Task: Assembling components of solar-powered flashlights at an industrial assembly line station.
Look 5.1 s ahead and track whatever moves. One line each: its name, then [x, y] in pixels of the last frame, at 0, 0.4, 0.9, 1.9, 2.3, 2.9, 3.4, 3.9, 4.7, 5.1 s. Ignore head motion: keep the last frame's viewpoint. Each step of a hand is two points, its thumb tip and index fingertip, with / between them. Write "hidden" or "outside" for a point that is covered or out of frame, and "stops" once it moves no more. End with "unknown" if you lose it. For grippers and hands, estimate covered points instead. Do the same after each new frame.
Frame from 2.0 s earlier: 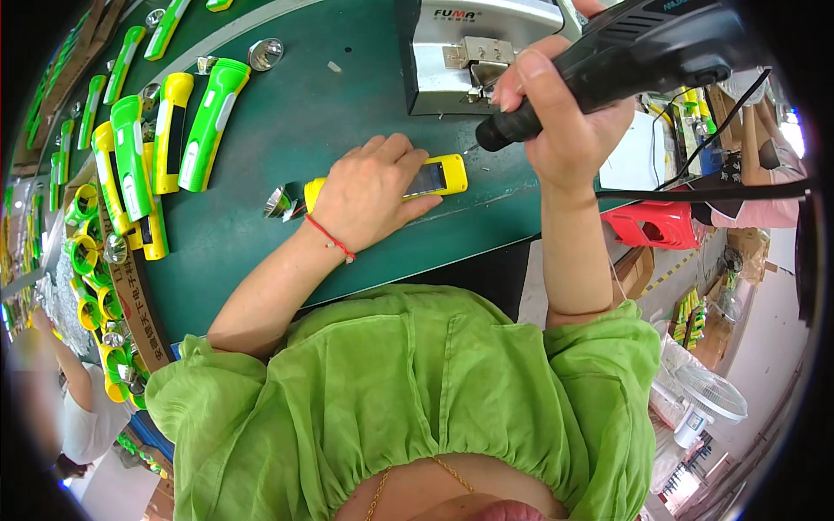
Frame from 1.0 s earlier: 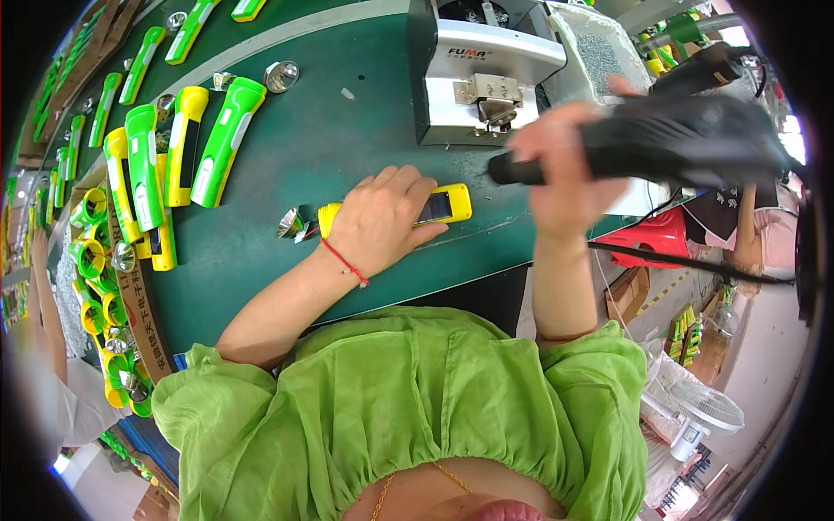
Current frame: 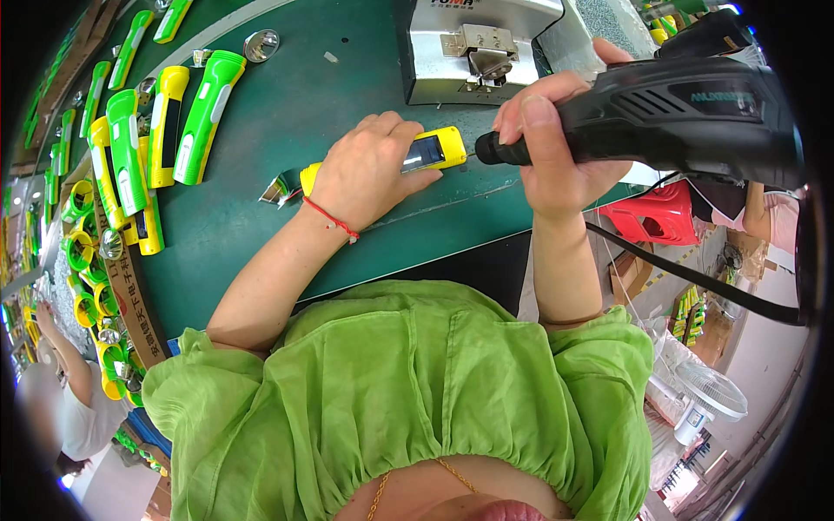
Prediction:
black electric screwdriver: [652, 120] [617, 142] [631, 103] [568, 17] [560, 38] [550, 22] [663, 29] [627, 108] [569, 205] [562, 136]
yellow and green solar flashlight: [386, 165] [385, 164] [390, 168] [427, 158] [435, 155] [441, 154] [421, 143] [426, 134] [438, 140] [436, 139]
right hand: [529, 98]/[593, 37] [485, 121]/[539, 74] [526, 103]/[589, 41] [439, 53]/outside [397, 76]/[441, 27] [399, 82]/[440, 22] outside [491, 80]/[567, 1] [417, 163]/[472, 111] [420, 125]/[456, 79]

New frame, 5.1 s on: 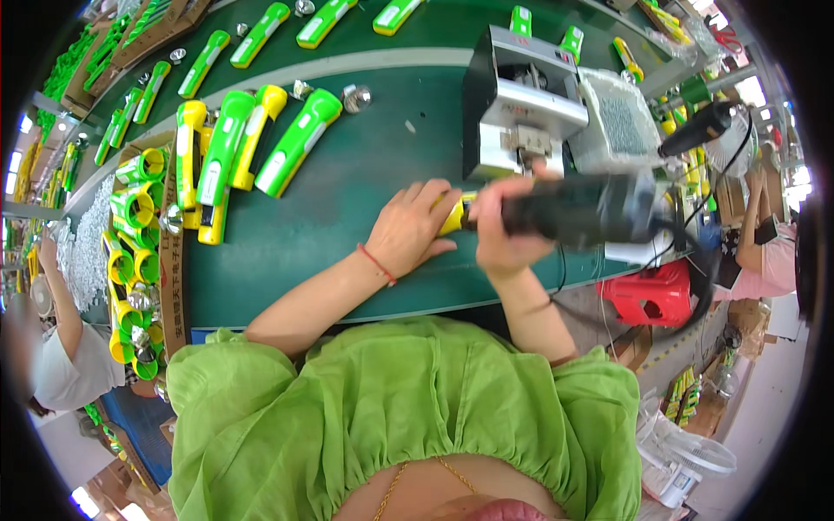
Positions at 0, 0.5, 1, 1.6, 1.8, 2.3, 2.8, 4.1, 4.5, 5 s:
black electric screwdriver: [573, 212] [637, 229] [616, 193] [611, 230] [645, 216] [650, 122] [600, 122] [573, 133] [582, 146] [645, 124]
yellow and green solar flashlight: [478, 208] [377, 175] [383, 142] [481, 19] [481, 19] hidden hidden hidden hidden hidden
yellow and green solar flashlight: [397, 13] [397, 13] [397, 13] outside outside [450, 196] [448, 201] [441, 197] [442, 195] [463, 188]
left hand: [447, 237]/[453, 196] [347, 209]/[339, 181] [359, 176]/[346, 141] [411, 35]/[389, 15] [383, 10]/outside [449, 237]/[469, 189] [468, 233]/[466, 196] [473, 235]/[464, 200] [474, 236]/[467, 202] [454, 230]/[451, 186]
right hand: [478, 195]/[509, 166] [581, 215]/[626, 173] [539, 185]/[589, 141] [547, 218]/[594, 182] [574, 198]/[620, 164] [585, 110]/[623, 77] [539, 120]/[571, 80] [489, 154]/[519, 132] [505, 158]/[550, 117] [577, 112]/[600, 94]

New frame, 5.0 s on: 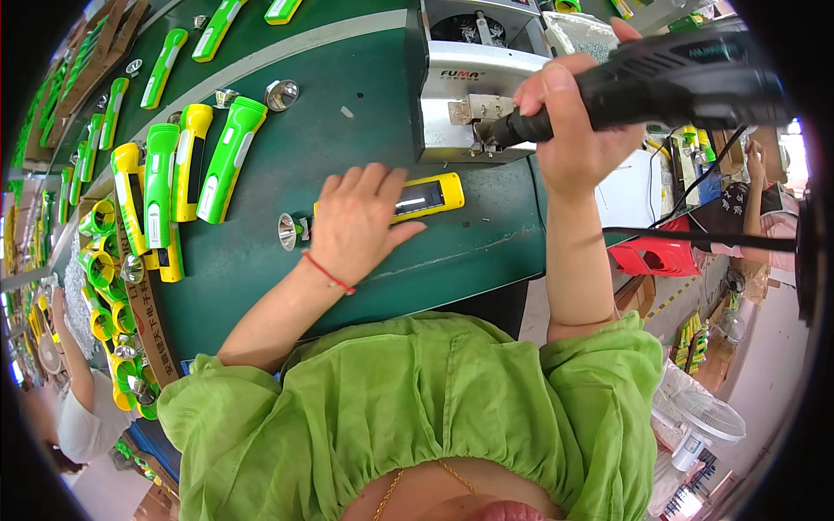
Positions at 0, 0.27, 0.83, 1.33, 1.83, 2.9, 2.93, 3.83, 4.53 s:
black electric screwdriver: [645, 85] [610, 81] [600, 179] [588, 183] [662, 113] [571, 87] [574, 85] [661, 120] [616, 195]
yellow and green solar flashlight: [390, 204] [389, 206] [389, 209] [386, 209] [444, 191] [462, 197] [463, 195] [447, 194] [445, 196]
left hand: [416, 222]/[405, 173] [384, 227]/[377, 185] [385, 225]/[380, 183] [342, 250]/[341, 195] [397, 233]/[396, 177] [438, 224]/[427, 176] [437, 225]/[427, 176] [411, 229]/[403, 174] [416, 214]/[421, 169]
right hand: [547, 71]/[578, 44] [531, 85]/[542, 80] [490, 166]/[548, 124] [480, 170]/[535, 120] [566, 88]/[634, 32] [448, 115]/[500, 68] [445, 117]/[500, 75] [574, 81]/[647, 41] [507, 171]/[586, 95]

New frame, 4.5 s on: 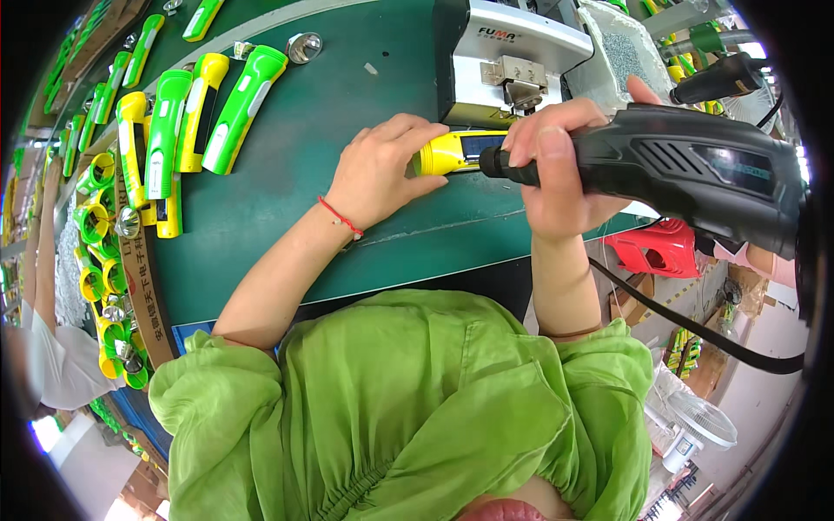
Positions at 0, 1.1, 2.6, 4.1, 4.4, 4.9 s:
black electric screwdriver: [652, 159] [643, 92] [630, 161] [674, 176] [638, 155] [683, 220]
yellow and green solar flashlight: [477, 150] [465, 161] outside hidden hidden hidden
yellow and green solar flashlight: outside outside outside [405, 201] stops
yellow and green solar flashlight: outside outside outside [201, 180] stops
left hand: [435, 177]/[444, 131] [416, 165]/[417, 125] outside [466, 218]/[470, 161] [468, 215]/[468, 169] [473, 223]/[472, 212]
right hand: [548, 124]/[623, 64] [553, 81]/[613, 31] [552, 142]/[614, 101] [591, 151]/[651, 115] [564, 139]/[623, 111] [604, 193]/[672, 123]

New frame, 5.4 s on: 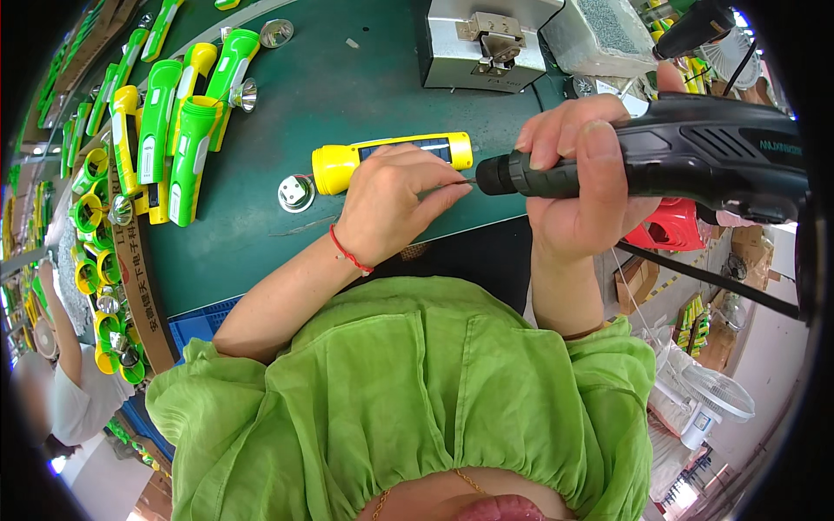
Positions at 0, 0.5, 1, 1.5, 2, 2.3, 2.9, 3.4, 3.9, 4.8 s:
black electric screwdriver: [658, 156] [650, 141] [596, 52] [590, 59] [686, 45] outside outside outside [677, 11] outside
yellow and green solar flashlight: [392, 159] [392, 159] [393, 162] [396, 162] [413, 141] [425, 129] [441, 129] [472, 124] stops
left hand: [456, 193]/[455, 181] [463, 195]/[452, 176] [442, 180]/[427, 140] [432, 185]/[432, 138] [443, 167]/[455, 116] [403, 165]/[396, 101] [409, 162]/[403, 116] [444, 157]/[438, 110] [443, 155]/[440, 109] [442, 152]/[436, 101]
right hand: [601, 128]/[662, 58] [567, 107]/[626, 44] [498, 62]/[550, 20] [483, 75]/[540, 26] [596, 5]/outside outside outside outside outside [496, 1]/[514, 2]

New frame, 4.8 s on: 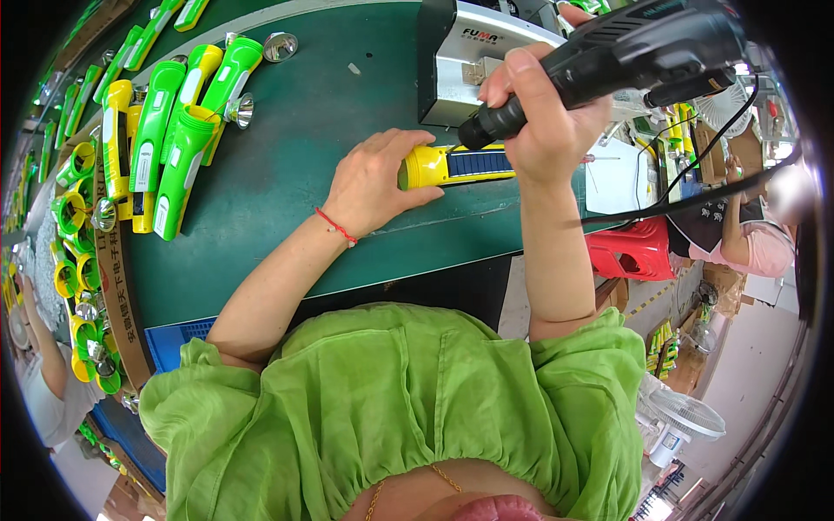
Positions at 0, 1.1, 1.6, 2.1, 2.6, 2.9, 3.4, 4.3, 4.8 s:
black electric screwdriver: [610, 59] hidden [609, 81] [613, 99] [623, 89] [599, 81] [585, 58] [658, 93] [636, 44]
yellow and green solar flashlight: [464, 164] [461, 169] [460, 168] [460, 166] [460, 166] [459, 166] [460, 166] [443, 168] [411, 161]
left hand: [432, 189]/[431, 138] [433, 195]/[441, 151] [434, 195]/[441, 151] [434, 196]/[440, 149] [432, 194]/[435, 128] [433, 194]/[433, 130] [432, 193]/[427, 142] [404, 194]/[401, 152] [369, 198]/[371, 145]

